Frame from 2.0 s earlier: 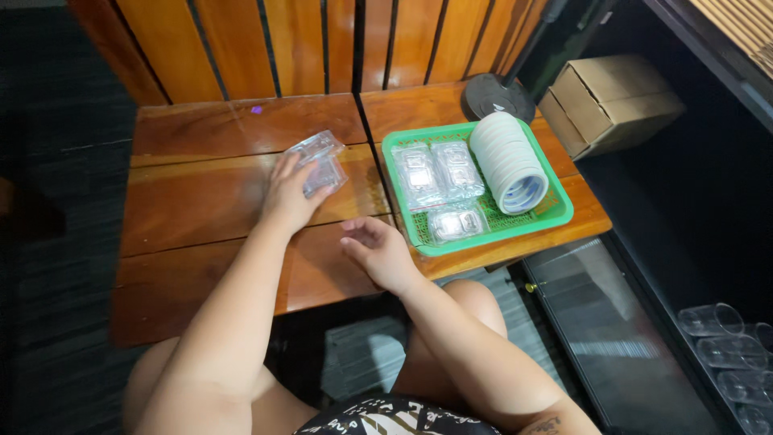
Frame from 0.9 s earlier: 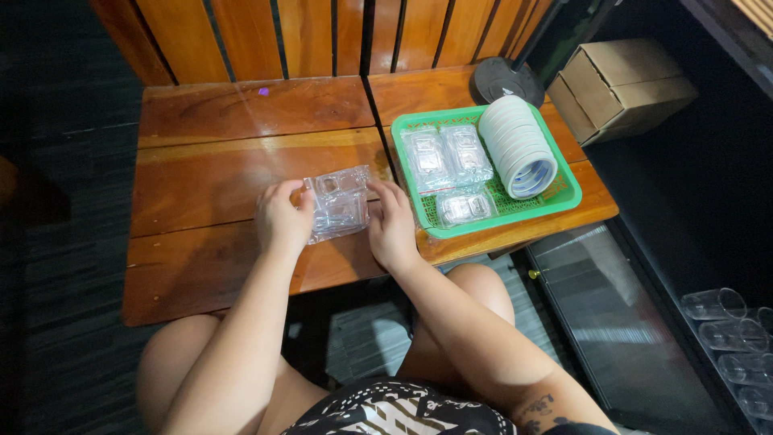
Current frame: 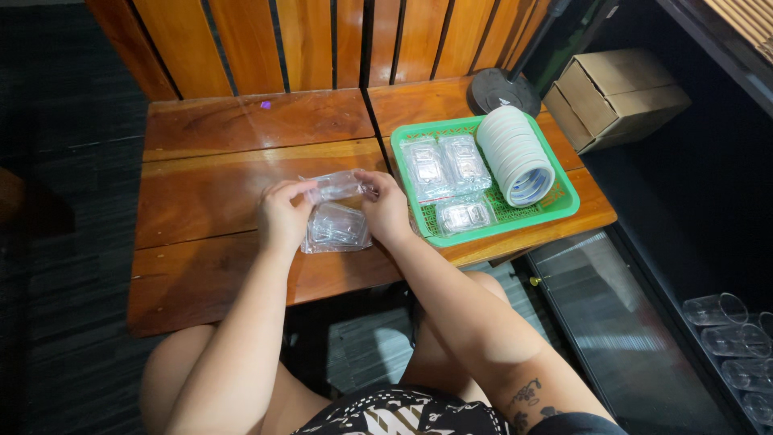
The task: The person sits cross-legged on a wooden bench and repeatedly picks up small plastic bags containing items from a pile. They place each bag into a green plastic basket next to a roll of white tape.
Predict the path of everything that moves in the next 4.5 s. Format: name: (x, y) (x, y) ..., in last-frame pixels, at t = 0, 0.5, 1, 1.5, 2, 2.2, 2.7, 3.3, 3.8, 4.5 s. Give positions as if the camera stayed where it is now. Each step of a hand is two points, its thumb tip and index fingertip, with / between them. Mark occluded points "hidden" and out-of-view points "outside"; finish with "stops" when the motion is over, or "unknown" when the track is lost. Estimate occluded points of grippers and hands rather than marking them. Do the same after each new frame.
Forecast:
clear plastic bag with buckle: (336, 186) (344, 180) (423, 185) (476, 206) (474, 208) (474, 208) (464, 212) stops
left hand: (310, 193)/(316, 184) (325, 181)/(321, 178) (402, 182)/(396, 175) (462, 200)/(455, 208) (443, 198)/(443, 210) (445, 195)/(444, 211) (374, 186)/(373, 181) (307, 226)/(321, 209) (319, 221)/(320, 209) (325, 216)/(327, 205)
right hand: (368, 196)/(357, 175) (371, 178)/(375, 166) (453, 183)/(453, 166) (497, 201)/(495, 183) (493, 206)/(487, 192) (493, 207)/(487, 192) (469, 190)/(472, 175) (375, 235)/(361, 215) (367, 233)/(363, 219) (366, 235)/(364, 220)

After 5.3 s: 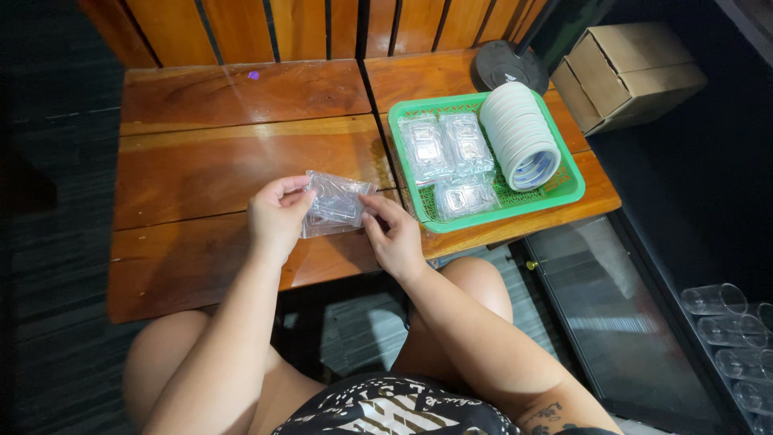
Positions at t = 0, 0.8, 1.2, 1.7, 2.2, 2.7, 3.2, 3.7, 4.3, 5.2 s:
clear plastic bag with buckle: (337, 199) (343, 199) (345, 198) (413, 183) (472, 190) (473, 193) stops
clear plastic bag with buckle: (331, 221) (331, 221) (331, 221) (331, 221) (331, 221) (331, 221) (331, 221) (345, 214) stops
left hand: (313, 194)/(307, 179) (329, 209)/(312, 184) (323, 200)/(314, 184) (390, 184)/(386, 171) (456, 198)/(456, 185) (448, 198)/(450, 194) (454, 193)/(448, 178) (315, 208)/(309, 195) (318, 220)/(307, 208) (312, 216)/(309, 209)
right hand: (365, 216)/(359, 197) (357, 216)/(363, 189) (365, 213)/(370, 187) (441, 188)/(445, 167) (492, 189)/(491, 173) (487, 194)/(486, 182) (490, 192)/(495, 174) (382, 219)/(379, 200) (362, 221)/(363, 197) (365, 218)/(362, 196)

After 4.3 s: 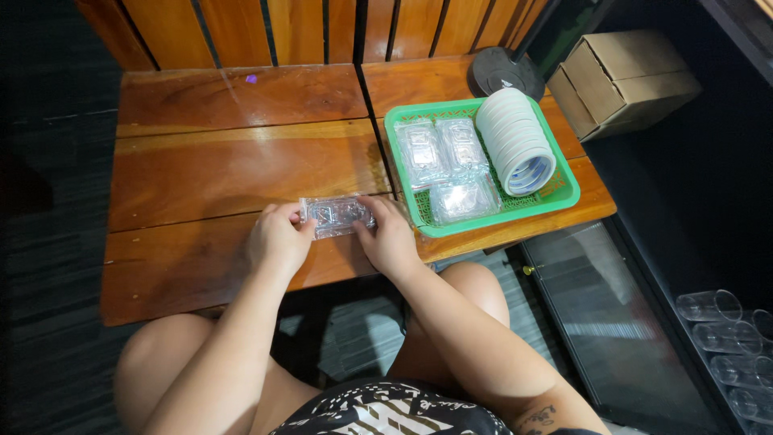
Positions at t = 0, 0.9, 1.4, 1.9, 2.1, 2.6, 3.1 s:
clear plastic bag with buckle: (337, 216) (334, 217) (341, 220) (442, 186) (469, 185) (470, 195) (468, 197)
left hand: (313, 224)/(303, 212) (307, 219)/(304, 213) (311, 216)/(309, 208) (409, 192)/(411, 177) (436, 190)/(447, 180) (445, 194)/(448, 199) (449, 205)/(451, 199)
right hand: (357, 225)/(358, 200) (359, 221)/(357, 200) (369, 225)/(369, 204) (469, 195)/(475, 175) (491, 189)/(494, 175) (491, 195)/(490, 186) (491, 202)/(487, 192)

